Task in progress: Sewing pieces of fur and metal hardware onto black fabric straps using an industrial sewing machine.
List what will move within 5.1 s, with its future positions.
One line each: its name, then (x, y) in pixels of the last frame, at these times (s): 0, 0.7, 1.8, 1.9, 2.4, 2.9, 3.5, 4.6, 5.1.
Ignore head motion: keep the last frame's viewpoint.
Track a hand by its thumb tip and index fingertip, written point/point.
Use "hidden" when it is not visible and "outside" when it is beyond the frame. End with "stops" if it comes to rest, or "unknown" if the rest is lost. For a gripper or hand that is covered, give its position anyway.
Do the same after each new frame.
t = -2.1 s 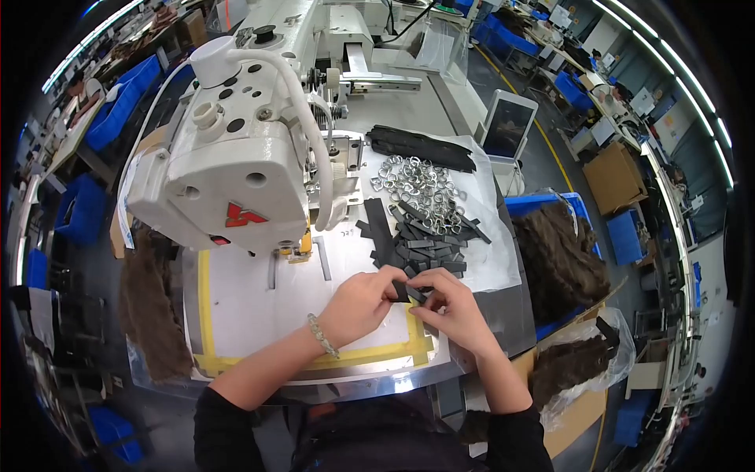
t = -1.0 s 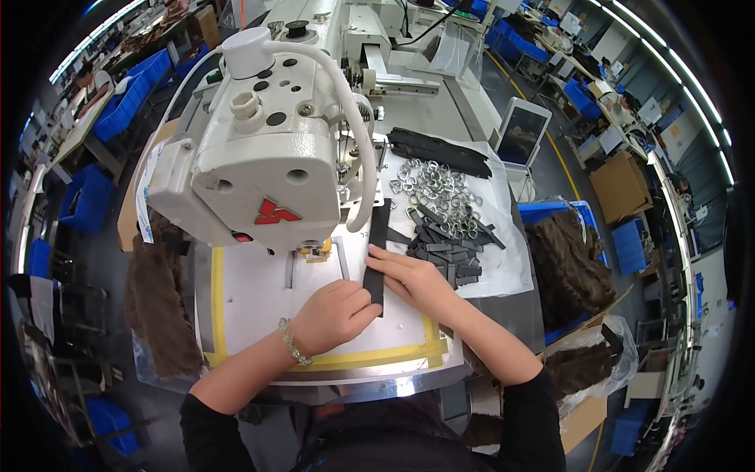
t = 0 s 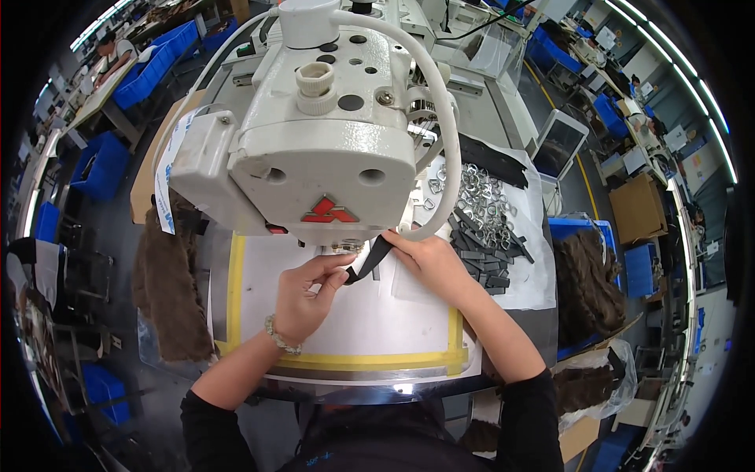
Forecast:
long black fabric strap: (374, 256) (351, 256) hidden hidden hidden hidden (347, 251) stops
left hand: (342, 274)/(350, 257) (351, 290)/(358, 278) (369, 310)/(366, 270) (369, 310)/(365, 270) (369, 309)/(364, 273) (369, 310)/(365, 275) (370, 314)/(372, 291) (355, 315)/(362, 307) (360, 315)/(365, 308)
right hand: (398, 253)/(390, 235) (438, 278)/(412, 254) (453, 275)/(442, 258) stops

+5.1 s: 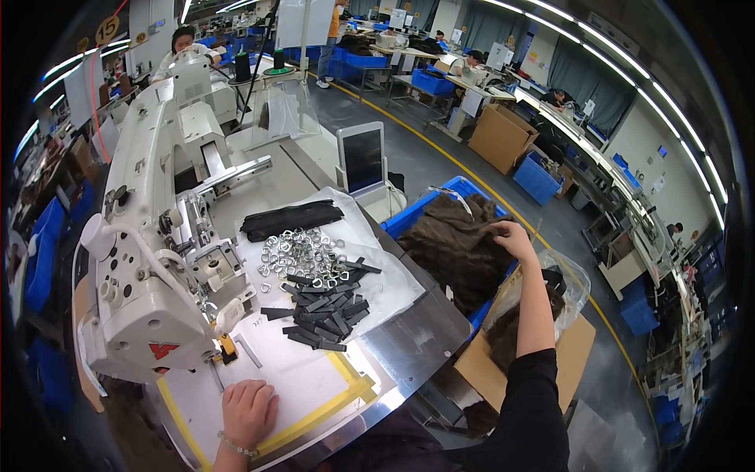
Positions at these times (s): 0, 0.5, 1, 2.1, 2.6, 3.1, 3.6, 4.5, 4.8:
brown fur piece: (458, 242) (459, 240) (492, 239) (296, 436) (294, 432) (302, 439) (312, 441) stops
left hand: (273, 398)/(270, 391) (275, 398)/(273, 390) (274, 395)/(272, 389) (274, 443)/(238, 410) (262, 425)/(263, 422) (276, 435)/(273, 427) (293, 427)/(289, 415) (282, 430)/(279, 408) (286, 432)/(280, 412)
right hand: (492, 240)/(492, 227) (492, 253)/(488, 237) (536, 234)/(539, 223) (314, 410)/(299, 402) (302, 403)/(283, 396) (303, 405)/(288, 404) (318, 410)/(295, 405) (312, 418)/(285, 407) (314, 419)/(290, 408)

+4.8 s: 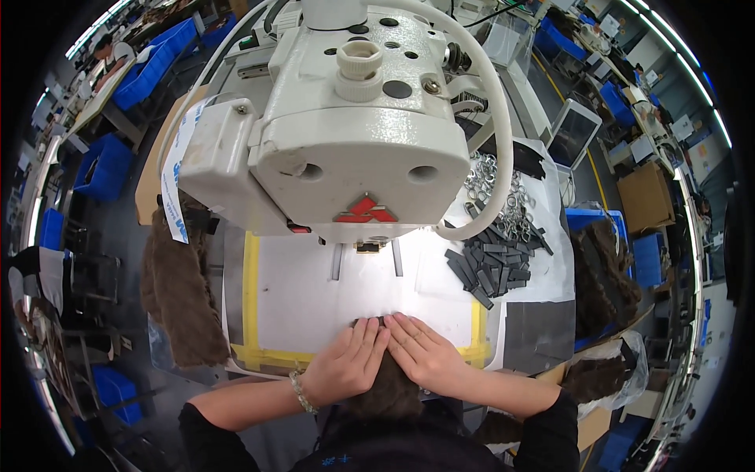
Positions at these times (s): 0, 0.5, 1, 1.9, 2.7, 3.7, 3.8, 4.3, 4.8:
brown fur piece: (387, 383) (386, 378) (386, 382) (377, 340) stops
left hand: (368, 354)/(379, 331) (365, 353)/(372, 335) (366, 352)/(370, 333) (355, 276)/(359, 264) (342, 272)/(347, 270) (340, 272)/(341, 275) (339, 272)/(341, 274) (337, 268)/(346, 257) (342, 278)/(343, 278)
right hand: (404, 355)/(390, 331) (407, 357)/(392, 335) (399, 355)/(392, 344) (387, 286)/(382, 277) (391, 275)/(387, 268) (391, 275)/(393, 274) (391, 275)/(393, 273) (398, 265)/(392, 250) (399, 270)/(386, 254)

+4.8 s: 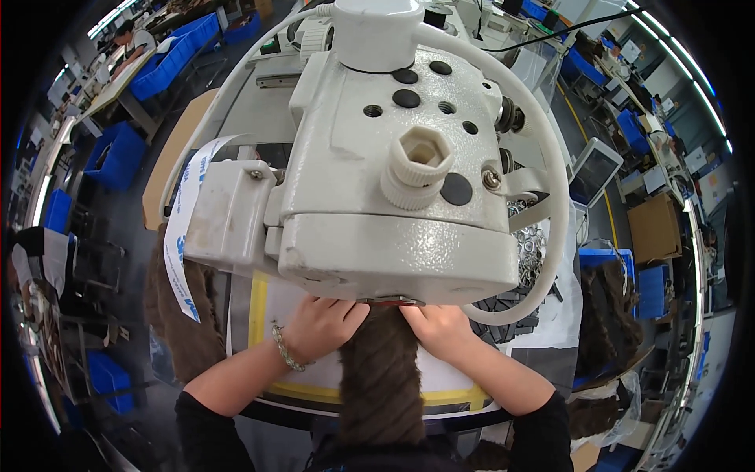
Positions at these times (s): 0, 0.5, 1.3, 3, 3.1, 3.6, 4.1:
brown fur piece: (381, 373) (382, 373) (380, 372) (381, 370) (381, 370) (379, 378) (376, 388)
left hand: (353, 312)/(353, 313) (353, 311)/(361, 300) (351, 312)/(352, 309) (355, 305)/(356, 303) (355, 303)/(355, 302) (351, 328)/(359, 315) (388, 304)/(397, 288)
right hand: (410, 309)/(399, 294) (410, 312)/(396, 293) (415, 316)/(403, 302) (417, 303)/(400, 290) (417, 304)/(403, 293) (407, 337)/(398, 315) (394, 352)/(392, 336)

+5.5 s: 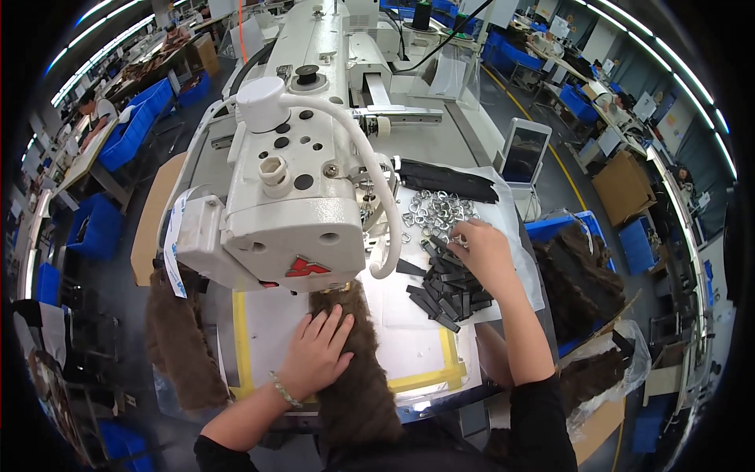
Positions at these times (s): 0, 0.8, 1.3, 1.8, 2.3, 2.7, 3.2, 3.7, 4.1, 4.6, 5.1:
brown fur piece: (356, 366) (338, 371) (338, 371) (338, 371) (338, 371) (338, 371) (338, 371) (338, 371) (338, 371) (338, 371) (314, 362)
short black fabric tab: (453, 242) (352, 369) (358, 366) (350, 346) (350, 350) (354, 351) (350, 347) (350, 344) (349, 325) (351, 319) (349, 300)
silver metal ring: hidden hidden (453, 234) (390, 317) (354, 349) (356, 346) (349, 342) (348, 331) (348, 311) (347, 310) (350, 292)
left hand: (348, 356)/(350, 318) (350, 374)/(349, 366) (354, 372)/(354, 369) (347, 359)/(346, 358) (348, 373)/(354, 365) (350, 375)/(354, 368) (346, 368)/(349, 363) (341, 362)/(343, 356) (340, 346)/(338, 341) (345, 336)/(342, 330) (340, 320)/(329, 287)
right hand: (450, 251)/(456, 245) (398, 301)/(405, 291) (458, 240)/(455, 229) (398, 312)/(389, 307) (366, 352)/(353, 345) (365, 352)/(350, 344) (360, 349)/(344, 338) (363, 358)/(344, 343) (355, 343)/(346, 328) (359, 325)/(354, 319) (359, 305)/(352, 300)

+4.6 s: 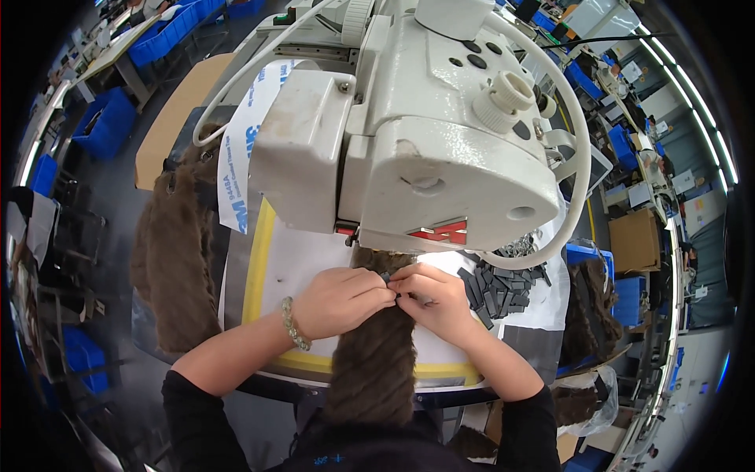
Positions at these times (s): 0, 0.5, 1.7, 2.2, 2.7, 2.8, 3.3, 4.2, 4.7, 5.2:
short black fabric tab: (393, 287) (389, 264) (388, 259) (389, 261) (389, 263) (387, 261) (391, 265) (387, 261) stops
silver metal ring: (390, 276) (393, 255) hidden hidden (390, 259) (391, 259) (392, 259) (391, 256) hidden hidden
left hand: (381, 304)/(382, 298) (373, 283)/(374, 244) (374, 283)/(375, 261) (371, 278)/(380, 248) (370, 272)/(377, 251) (373, 270)/(379, 250) (371, 271)/(380, 249) (368, 268)/(375, 252) (369, 271)/(381, 245) (368, 269)/(381, 246)
right hand: (396, 295)/(395, 288) (398, 272)/(394, 264) (397, 261)/(397, 253) (396, 263)/(396, 255) (401, 277)/(394, 270) (401, 268)/(396, 263) (400, 268)/(403, 257) (401, 268)/(398, 267) (402, 259)/(405, 254) (399, 261)/(402, 256)

